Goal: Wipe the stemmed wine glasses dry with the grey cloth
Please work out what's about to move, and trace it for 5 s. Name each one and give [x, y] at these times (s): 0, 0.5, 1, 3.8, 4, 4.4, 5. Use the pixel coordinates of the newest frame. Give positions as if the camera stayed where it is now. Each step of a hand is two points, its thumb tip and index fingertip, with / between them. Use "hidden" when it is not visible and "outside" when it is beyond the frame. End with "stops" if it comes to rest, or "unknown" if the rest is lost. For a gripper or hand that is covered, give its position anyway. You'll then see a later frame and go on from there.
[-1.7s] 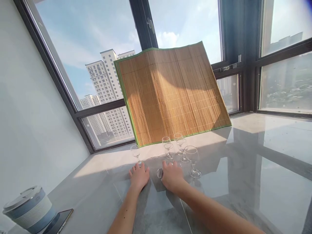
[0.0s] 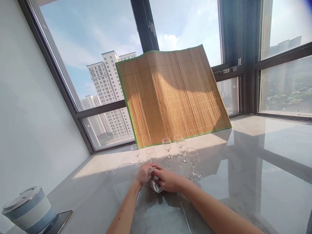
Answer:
grey cloth: [155, 183] [159, 174] [164, 169] [156, 195] stops
clear stemmed wine glass: [151, 157] [134, 160] stops
clear stemmed wine glass: [167, 147] [167, 147] [167, 147] hidden [131, 168] stops
clear stemmed wine glass: [193, 161] [193, 161] [193, 161] [193, 161] [192, 160] [179, 161] [161, 164]
left hand: [150, 168]/[158, 166] [140, 169]/[142, 167] [144, 176]/[142, 170] unknown
right hand: [158, 182]/[152, 180] [165, 171]/[161, 169] [167, 166]/[164, 159] [165, 155]/[163, 149] [181, 151]/[182, 139] [178, 155]/[175, 146] [160, 159]/[161, 151]

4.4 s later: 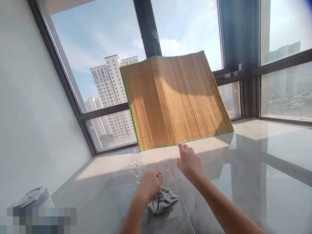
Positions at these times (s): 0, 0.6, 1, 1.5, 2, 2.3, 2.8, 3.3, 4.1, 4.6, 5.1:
clear stemmed wine glass: [183, 164] [165, 166] [154, 158] [151, 159] [150, 156] [151, 155] [147, 155] stops
clear stemmed wine glass: hidden hidden hidden [182, 153] [171, 158] [171, 157] [170, 157] [169, 156] [153, 159] [147, 160] [146, 160]
clear stemmed wine glass: [181, 144] [181, 144] [181, 144] [181, 144] [181, 144] [181, 144] [181, 144] [181, 144] [181, 144] [178, 149] [170, 152]
left hand: [162, 175]/[162, 177] [170, 182]/[171, 170] [160, 173]/[158, 165] [161, 176]/[159, 172] [158, 173]/[155, 167] [161, 174]/[160, 169] [159, 173]/[156, 169] [168, 176]/[170, 171] [165, 177]/[161, 170] [161, 176]/[157, 174] [172, 178]/[175, 183]
right hand: [182, 158]/[178, 149] [164, 162]/[165, 153] [177, 153]/[181, 144] [180, 155]/[186, 146] [170, 160]/[174, 149] [173, 163]/[174, 151] [176, 167]/[173, 157] [177, 168]/[173, 159] [186, 155]/[193, 144] [179, 159]/[184, 149] [174, 165]/[173, 155]

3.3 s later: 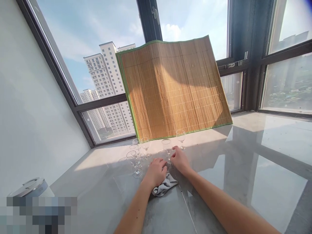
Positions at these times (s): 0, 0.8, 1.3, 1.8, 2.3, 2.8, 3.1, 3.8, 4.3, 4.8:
grey cloth: [165, 186] [165, 186] [165, 186] [165, 186] [165, 186] [165, 186] [170, 193] [176, 178] [176, 163] [175, 158]
clear stemmed wine glass: [167, 148] [152, 150] [145, 152] stops
clear stemmed wine glass: [180, 138] [180, 138] [177, 141] [169, 144] [158, 150] [151, 150] stops
left hand: [166, 167]/[168, 162] [163, 167]/[159, 161] [159, 166]/[155, 164] [170, 168]/[173, 173] [164, 162]/[167, 168] [155, 157]/[156, 158] [155, 157]/[154, 147] [153, 155]/[153, 153] [150, 155]/[147, 146] [155, 157]/[157, 157]
right hand: [175, 158]/[171, 150] [184, 146]/[192, 136] [178, 150]/[182, 141] [172, 156]/[171, 146] [163, 163]/[161, 153] [162, 160]/[162, 157] [157, 177]/[165, 168] [173, 171]/[168, 160] [174, 167]/[173, 150] [175, 162]/[175, 147]

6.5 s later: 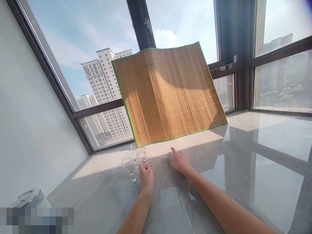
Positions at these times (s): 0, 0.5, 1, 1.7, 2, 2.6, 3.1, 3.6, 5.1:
grey cloth: [170, 158] [165, 154] [159, 159] [167, 158] [166, 154] [167, 150] [168, 159] [166, 156] [165, 159]
clear stemmed wine glass: [142, 158] [156, 156] [158, 162] [161, 164] [157, 157] [160, 156] [163, 165] [162, 163] [160, 154]
left hand: [147, 164]/[146, 161] [159, 161]/[157, 159] [157, 166]/[157, 167] [154, 166]/[158, 166] [154, 163]/[155, 165] [154, 166]/[157, 167] [153, 169]/[157, 170] [155, 167]/[158, 167] [158, 162]/[160, 161]
right hand: [175, 162]/[171, 149] [168, 158]/[165, 146] [164, 164]/[156, 150] [172, 162]/[167, 149] [168, 159]/[165, 145] [167, 151]/[170, 137] [170, 160]/[168, 150] [169, 158]/[168, 146] [168, 158]/[169, 149]

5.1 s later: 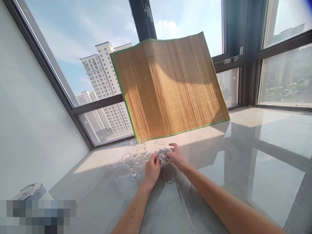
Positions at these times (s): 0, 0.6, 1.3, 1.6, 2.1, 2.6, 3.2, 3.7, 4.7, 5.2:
grey cloth: [165, 155] [167, 155] [167, 153] [163, 162] [164, 158] [173, 149] [176, 148] [176, 148] [169, 149] [166, 150]
clear stemmed wine glass: [128, 163] [128, 163] [128, 163] [128, 163] [128, 163] [128, 163] [128, 163] [128, 161] [132, 157] [147, 164]
clear stemmed wine glass: [159, 150] [157, 148] [150, 148] [157, 151] [165, 147] [176, 142] [177, 141] stops
left hand: [158, 157]/[160, 157] [157, 156]/[158, 157] [154, 154]/[157, 157] [163, 162]/[162, 161] unknown
right hand: [168, 154]/[170, 145] [168, 155]/[169, 146] [168, 151]/[170, 142] [164, 156]/[162, 147] [166, 153]/[166, 144] [174, 147]/[180, 137] [177, 147]/[183, 139] [179, 148]/[184, 139] unknown

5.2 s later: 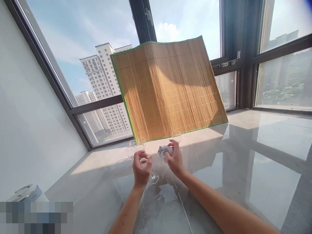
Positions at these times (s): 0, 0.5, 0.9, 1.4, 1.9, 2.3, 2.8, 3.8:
grey cloth: [165, 151] [163, 155] [163, 157] [159, 158] [167, 152] [165, 155] [164, 163] [160, 158]
clear stemmed wine glass: [146, 166] [154, 159] [156, 157] [156, 158] [160, 159] [158, 161] [157, 163] [155, 160]
left hand: [151, 156]/[145, 153] [160, 160]/[152, 151] [158, 159]/[150, 149] [152, 163]/[155, 158] [149, 165]/[153, 161] [147, 164]/[152, 161] [145, 164]/[151, 161] [146, 161]/[150, 160]
right hand: [168, 153]/[169, 142] [165, 157]/[164, 146] [164, 157]/[164, 146] [160, 161]/[157, 149] [170, 153]/[168, 142] [166, 156]/[165, 144] [163, 159]/[166, 147] [164, 161]/[162, 150]

